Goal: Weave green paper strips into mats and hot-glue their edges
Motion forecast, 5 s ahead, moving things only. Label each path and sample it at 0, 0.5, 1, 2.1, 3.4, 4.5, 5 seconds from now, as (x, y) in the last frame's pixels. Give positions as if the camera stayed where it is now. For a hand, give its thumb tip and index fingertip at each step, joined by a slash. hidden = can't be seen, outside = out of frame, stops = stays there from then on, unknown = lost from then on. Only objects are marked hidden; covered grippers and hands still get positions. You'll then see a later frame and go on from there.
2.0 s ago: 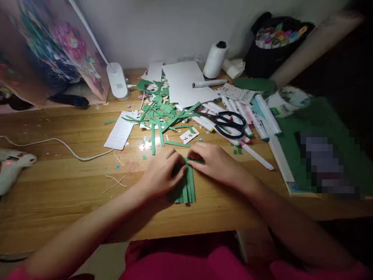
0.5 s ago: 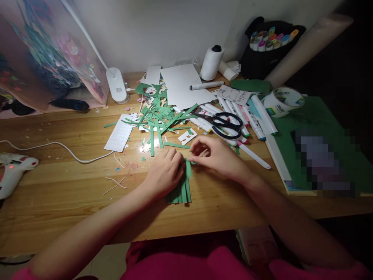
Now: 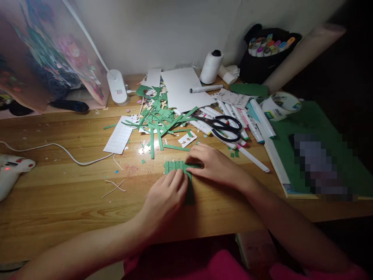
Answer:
green paper strip mat: (180, 174) (178, 176) (178, 185) stops
green paper strip: (152, 143) (152, 143) (149, 140) (152, 135) (170, 171) (180, 169) (179, 168)
left hand: (181, 185)/(186, 176) (191, 197)/(191, 182) (157, 143)/(151, 137) (149, 143)/(149, 146) (168, 181)/(161, 170) (165, 188)/(173, 175) (169, 178)/(169, 174)
right hand: (188, 167)/(188, 165) (186, 166)/(189, 170) (188, 153)/(191, 158) (187, 152)/(183, 149) (174, 171)/(175, 172) (175, 168)/(173, 169) (174, 167)/(171, 167)

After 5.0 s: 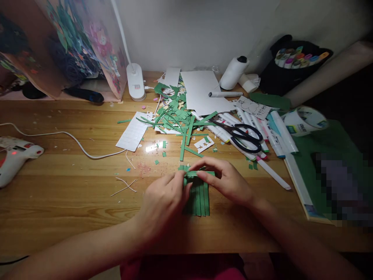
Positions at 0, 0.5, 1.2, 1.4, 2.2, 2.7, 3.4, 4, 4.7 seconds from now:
left hand: (188, 183)/(186, 179) (180, 173)/(179, 174) (180, 174)/(178, 153) (180, 175)/(180, 153) (180, 177)/(185, 158) (186, 196)/(192, 182) (180, 172)/(179, 173) (178, 171)/(173, 176) (178, 172)/(175, 178)
right hand: (195, 172)/(189, 172) (188, 191)/(186, 175) (186, 179)/(186, 176) (187, 179)/(188, 177) (191, 174)/(187, 164) (193, 172)/(183, 168) (191, 180)/(188, 180) (195, 173)/(188, 179) (197, 171)/(190, 175)

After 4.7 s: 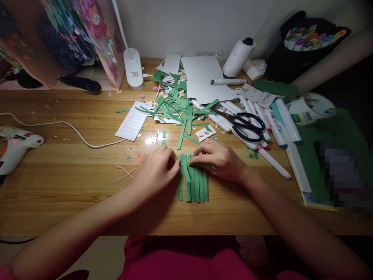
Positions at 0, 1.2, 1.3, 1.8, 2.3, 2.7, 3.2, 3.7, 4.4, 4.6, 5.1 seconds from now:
left hand: (178, 161)/(175, 166) (176, 155)/(172, 162) (177, 156)/(173, 162) (178, 165)/(176, 165) (177, 158)/(173, 164) (178, 164)/(178, 165) (176, 160)/(178, 159) (186, 172)/(192, 173) (189, 166)/(188, 168) stops
right hand: (196, 159)/(190, 164) (196, 167)/(192, 168) (196, 167)/(192, 168) (197, 164)/(191, 161) (197, 165)/(193, 168) (196, 167)/(194, 170) (197, 166)/(197, 170) (196, 165)/(195, 167) (196, 177)/(198, 163) (196, 173)/(198, 165) (197, 157)/(199, 153)

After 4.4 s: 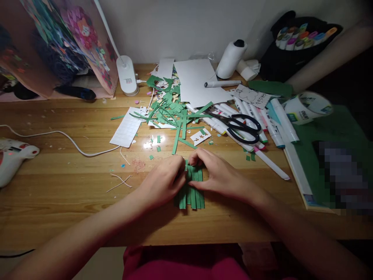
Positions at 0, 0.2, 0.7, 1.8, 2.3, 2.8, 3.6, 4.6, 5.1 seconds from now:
left hand: (184, 172)/(183, 174) (183, 172)/(183, 175) (184, 172)/(183, 174) (189, 176)/(190, 173) (191, 170)/(188, 171) (192, 171)/(186, 172) (192, 169)/(188, 171) (183, 201)/(191, 184) (184, 200)/(192, 184)
right hand: (191, 183)/(193, 168) (191, 178)/(192, 171) (191, 163)/(193, 158) (200, 171)/(199, 170) (199, 183)/(194, 167) (197, 166)/(196, 161) (208, 174)/(205, 174) (195, 171)/(195, 170) (195, 170)/(194, 171)

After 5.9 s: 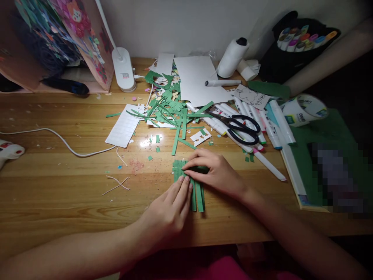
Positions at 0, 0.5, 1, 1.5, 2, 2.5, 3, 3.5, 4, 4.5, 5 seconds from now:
green paper strip mat: (192, 185) (193, 187) (191, 185) (191, 179) (192, 180) (190, 182) (193, 193) (193, 193) (189, 189) stops
green paper strip: (176, 140) (176, 140) (176, 140) (176, 140) (176, 140) (176, 140) (176, 135) (187, 161) (186, 166) (188, 177) (192, 182)
left hand: (185, 205)/(193, 187) (185, 204)/(193, 187) (184, 204)/(192, 187) (185, 201)/(198, 185) (187, 202)/(197, 186) (182, 197)/(194, 188) (173, 144)/(167, 145) (179, 161)/(176, 166) (176, 212)/(172, 181) (173, 191)/(175, 180) (178, 190)/(177, 179)
right hand: (188, 171)/(184, 172) (186, 171)/(179, 169) (193, 170)/(184, 170) (205, 173)/(203, 172) (198, 173)/(194, 170) (195, 173)/(193, 172) (209, 152)/(201, 144) (196, 166)/(186, 154) (193, 168)/(196, 178) (193, 177)/(204, 191) (187, 179)/(198, 194)

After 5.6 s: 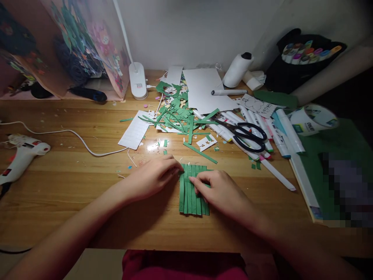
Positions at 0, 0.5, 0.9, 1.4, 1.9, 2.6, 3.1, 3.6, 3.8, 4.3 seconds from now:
left hand: (176, 170)/(183, 173) (180, 172)/(181, 173) (179, 171)/(182, 173) (181, 182)/(181, 175) (182, 181)/(181, 175) (182, 181)/(182, 177) (181, 183)/(189, 181) (187, 179)/(191, 174) (186, 179)/(192, 170) (186, 179)/(192, 168)
right hand: (190, 177)/(199, 195) (191, 184)/(193, 185) (190, 181)/(193, 182) (190, 180)/(194, 182) (191, 180)/(197, 183) (191, 180)/(196, 183) (194, 179)/(195, 180) (195, 197)/(191, 179) (193, 193)/(190, 178) (194, 180)/(191, 179)

